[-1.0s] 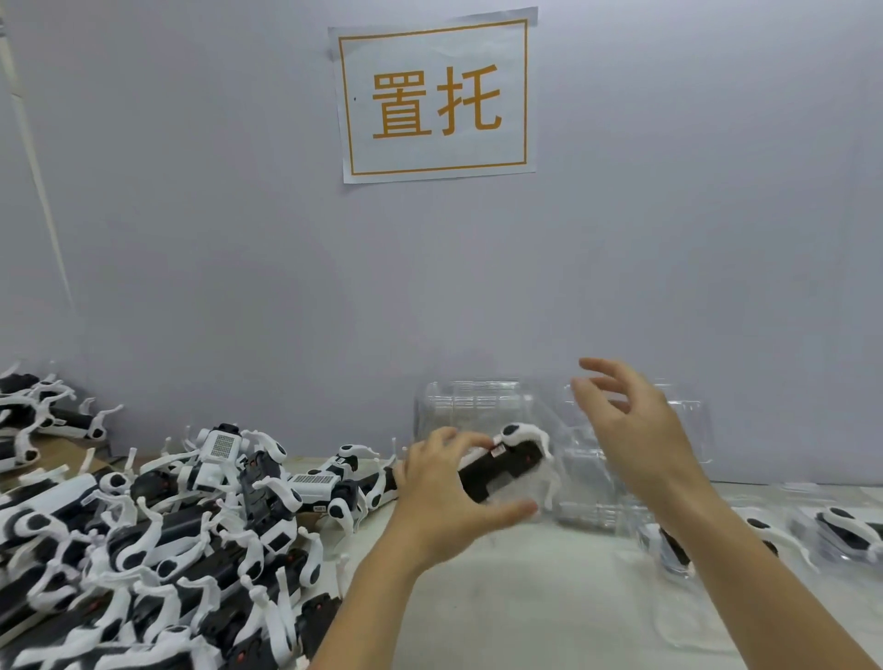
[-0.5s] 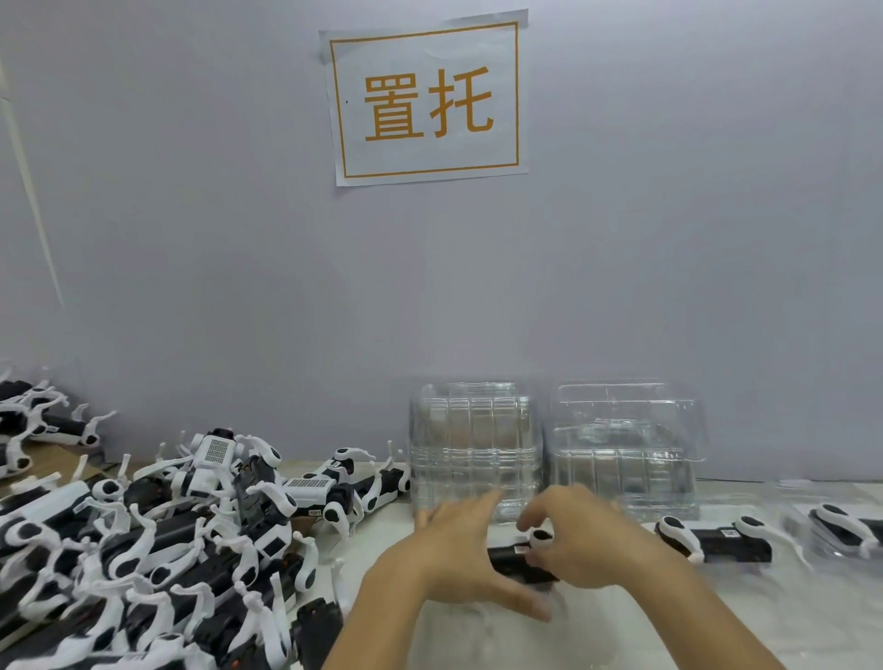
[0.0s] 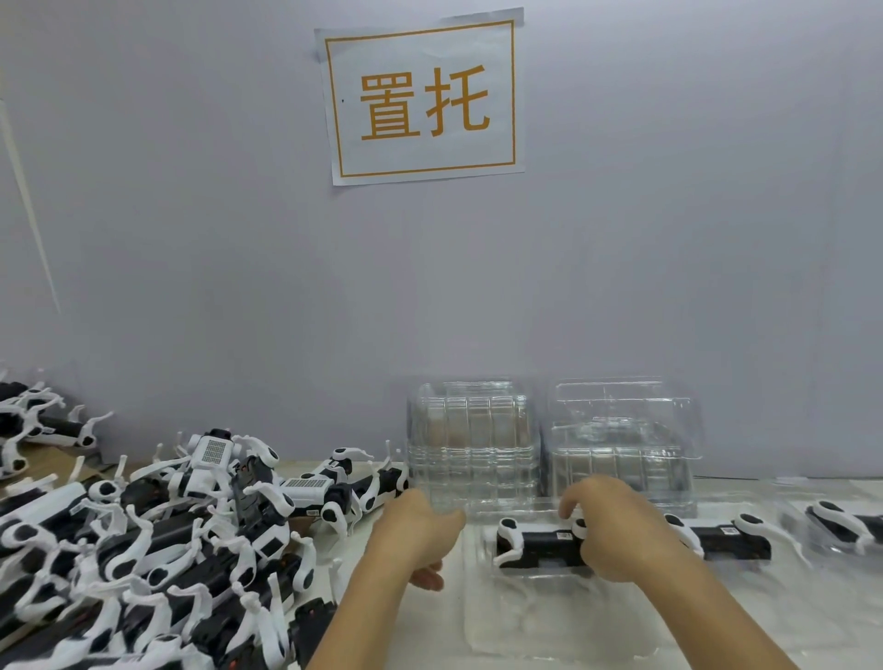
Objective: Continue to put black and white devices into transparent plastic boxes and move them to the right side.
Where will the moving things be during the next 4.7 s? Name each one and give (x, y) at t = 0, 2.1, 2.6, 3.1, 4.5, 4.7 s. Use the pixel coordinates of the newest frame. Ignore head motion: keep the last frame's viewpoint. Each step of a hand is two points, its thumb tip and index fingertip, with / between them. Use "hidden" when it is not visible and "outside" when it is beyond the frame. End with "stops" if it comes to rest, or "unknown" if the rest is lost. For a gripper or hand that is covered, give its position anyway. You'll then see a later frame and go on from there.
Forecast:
black and white robot dog device: (312, 627) (312, 627) (312, 627) (312, 627) (330, 645) (336, 640)
transparent plastic tray: (624, 409) (624, 409) (629, 409) (628, 393) (526, 600) (526, 600)

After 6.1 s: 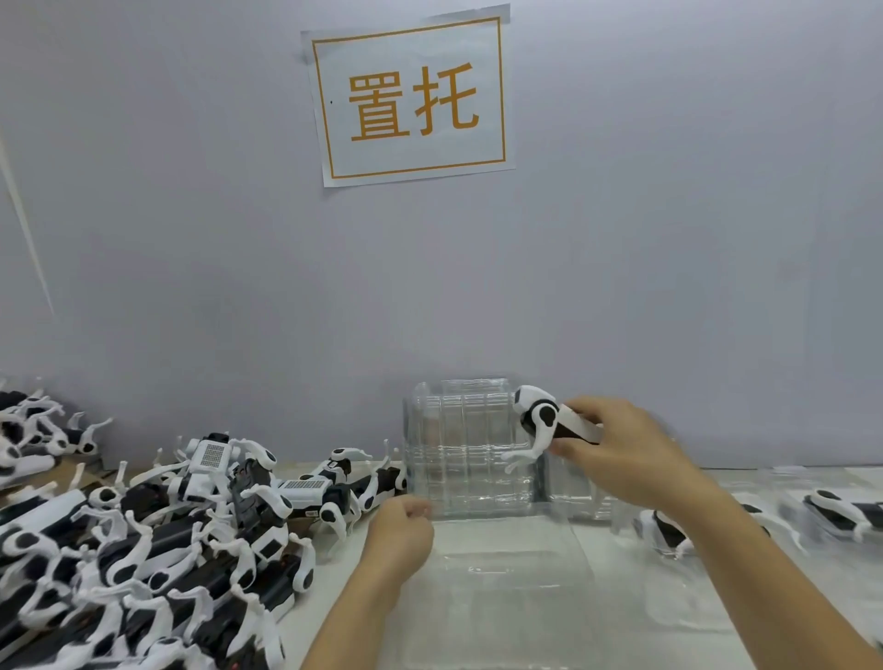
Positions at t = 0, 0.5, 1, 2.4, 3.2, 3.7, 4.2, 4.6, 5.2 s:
black and white robot dog device: (559, 421) (488, 494) (473, 529) (484, 551) (478, 561) (458, 563) (457, 565) (460, 562) (501, 560)
transparent plastic tray: (490, 580) (497, 590) (501, 598) (504, 601) (501, 606) (494, 607) (497, 606) (496, 604) (504, 599)
left hand: (418, 531)/(431, 504) (432, 537)/(450, 513) (432, 520)/(454, 524) (446, 529)/(445, 513) (436, 546)/(445, 515) (436, 549)/(448, 520) (435, 543)/(450, 518) (444, 553)/(452, 520) (467, 492)/(477, 469)
right hand: (545, 439)/(554, 437) (472, 499)/(487, 487) (473, 535)/(484, 535) (486, 552)/(474, 541) (484, 561)/(476, 521) (439, 527)/(437, 538) (456, 545)/(433, 538) (453, 554)/(435, 548) (550, 516)/(545, 494)

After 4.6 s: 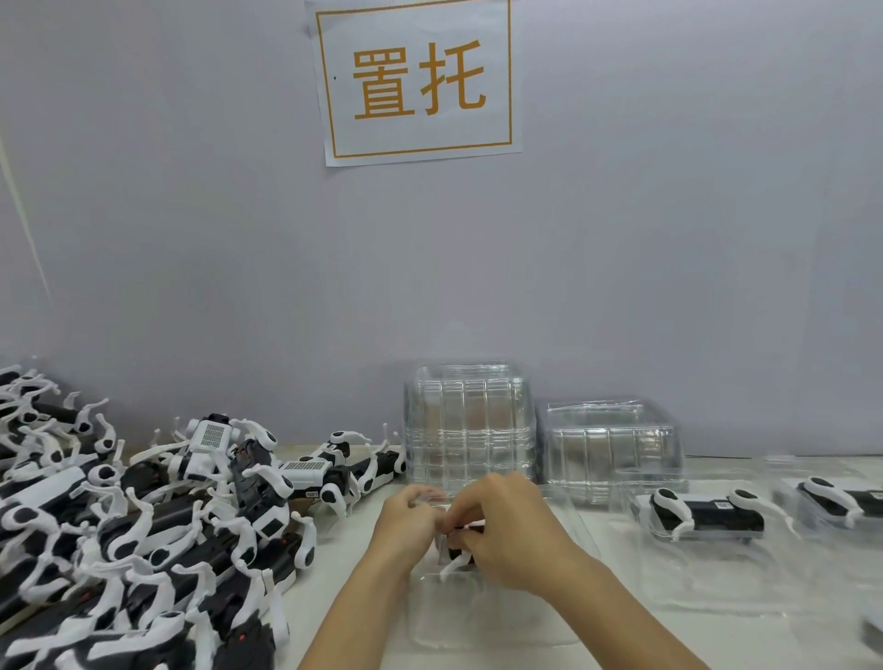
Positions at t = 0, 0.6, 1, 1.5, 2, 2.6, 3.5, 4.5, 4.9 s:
black and white robot dog device: (462, 541) (504, 539) (511, 542) (513, 544) (509, 550) (434, 553) (470, 539) (454, 540) (458, 538)
transparent plastic tray: (497, 583) (505, 578) (489, 583) (488, 582) (484, 583) (442, 591) (466, 577) (468, 578) (475, 577)
left hand: (444, 534)/(452, 502) (468, 474)/(478, 452) (518, 527)/(535, 507) (516, 520)/(526, 506) (557, 524)/(536, 521) (416, 478)/(434, 479) (437, 496)/(425, 482) (417, 474)/(432, 483) (425, 482)/(433, 494)
right hand: (454, 534)/(436, 529) (549, 500)/(545, 478) (529, 506)/(525, 480) (528, 507)/(524, 481) (524, 506)/(523, 482) (446, 527)/(431, 521) (499, 510)/(482, 506) (439, 527)/(450, 558) (443, 523)/(439, 546)

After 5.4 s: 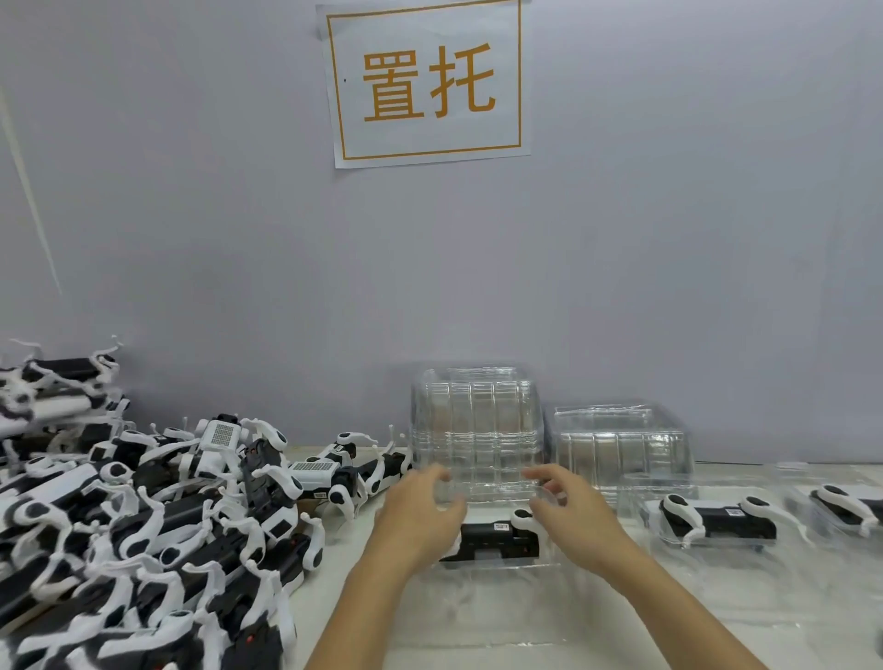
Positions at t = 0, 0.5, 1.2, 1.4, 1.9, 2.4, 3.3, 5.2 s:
black and white robot dog device: (494, 540) (504, 540) (508, 472) (506, 466) (504, 459) (505, 455) (501, 453) (449, 412)
transparent plastic tray: (486, 573) (504, 570) (524, 482) (523, 476) (518, 474) (508, 464) (512, 453) (433, 426)
left hand: (463, 491)/(456, 471) (522, 589)/(500, 512) (530, 548)/(513, 454) (530, 545)/(515, 449) (526, 543)/(512, 451) (525, 554)/(513, 466) (541, 514)/(504, 436) unknown
right hand: (529, 494)/(518, 469) (545, 490)/(527, 478) (531, 457)/(543, 412) (532, 459)/(545, 409) (527, 459)/(542, 407) (510, 458)/(542, 396) (532, 431)/(546, 380) (481, 425)/(488, 407)

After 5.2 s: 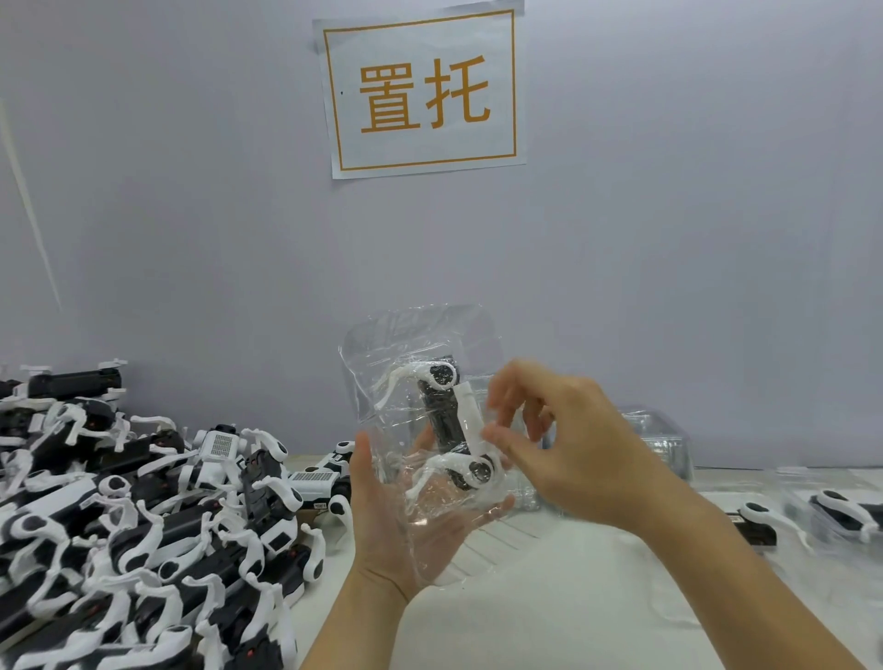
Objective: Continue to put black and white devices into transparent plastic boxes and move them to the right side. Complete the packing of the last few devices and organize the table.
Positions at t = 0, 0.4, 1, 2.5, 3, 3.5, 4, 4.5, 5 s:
black and white robot dog device: (447, 421) (455, 454) (480, 436) (719, 652) hidden hidden hidden hidden hidden
transparent plastic tray: (430, 435) (440, 463) (466, 446) (690, 629) hidden hidden hidden hidden hidden
short stack of transparent trays: (651, 448) (651, 448) (651, 448) (651, 448) (651, 448) (651, 448) (610, 469) stops
right hand: (478, 434)/(485, 416) (466, 414)/(468, 376) (500, 389)/(492, 375) (613, 295)/(590, 275) (606, 306)/(584, 287) (582, 376)/(557, 365) (572, 445)/(571, 428) (582, 443)/(573, 443) (578, 442)/(584, 451)

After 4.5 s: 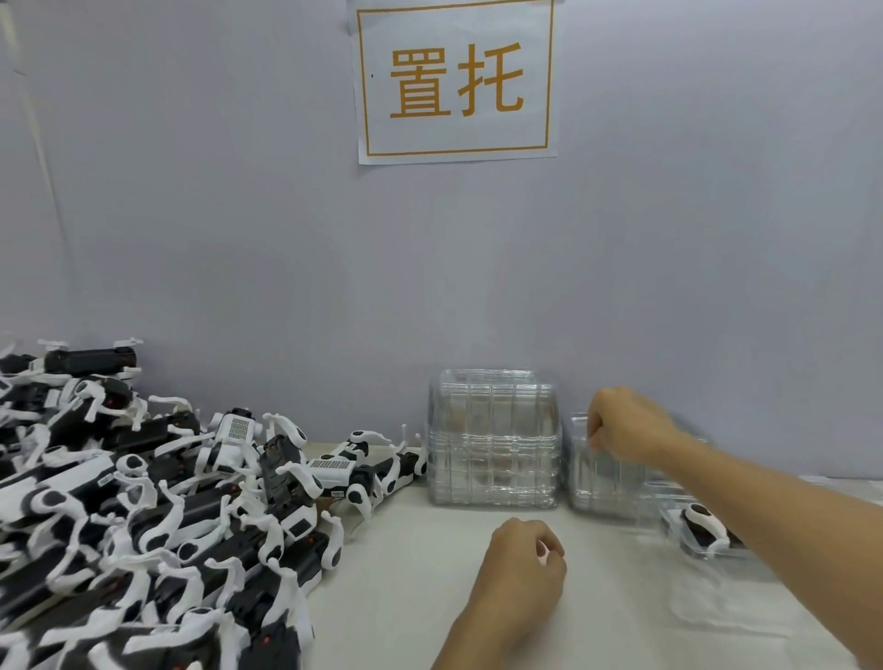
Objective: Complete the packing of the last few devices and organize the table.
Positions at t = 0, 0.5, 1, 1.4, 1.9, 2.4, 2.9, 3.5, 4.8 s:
short stack of transparent trays: (629, 470) (631, 469) (632, 470) (632, 472) (634, 475) (631, 476) (633, 466) (603, 483) (603, 483)
right hand: (603, 443)/(594, 443) (599, 441)/(605, 451) (602, 439)/(601, 446) (602, 444)/(602, 448) (602, 445)/(600, 450) (603, 474)/(613, 466) (613, 447)/(615, 450) (495, 398)/(494, 389) (507, 372)/(497, 370)

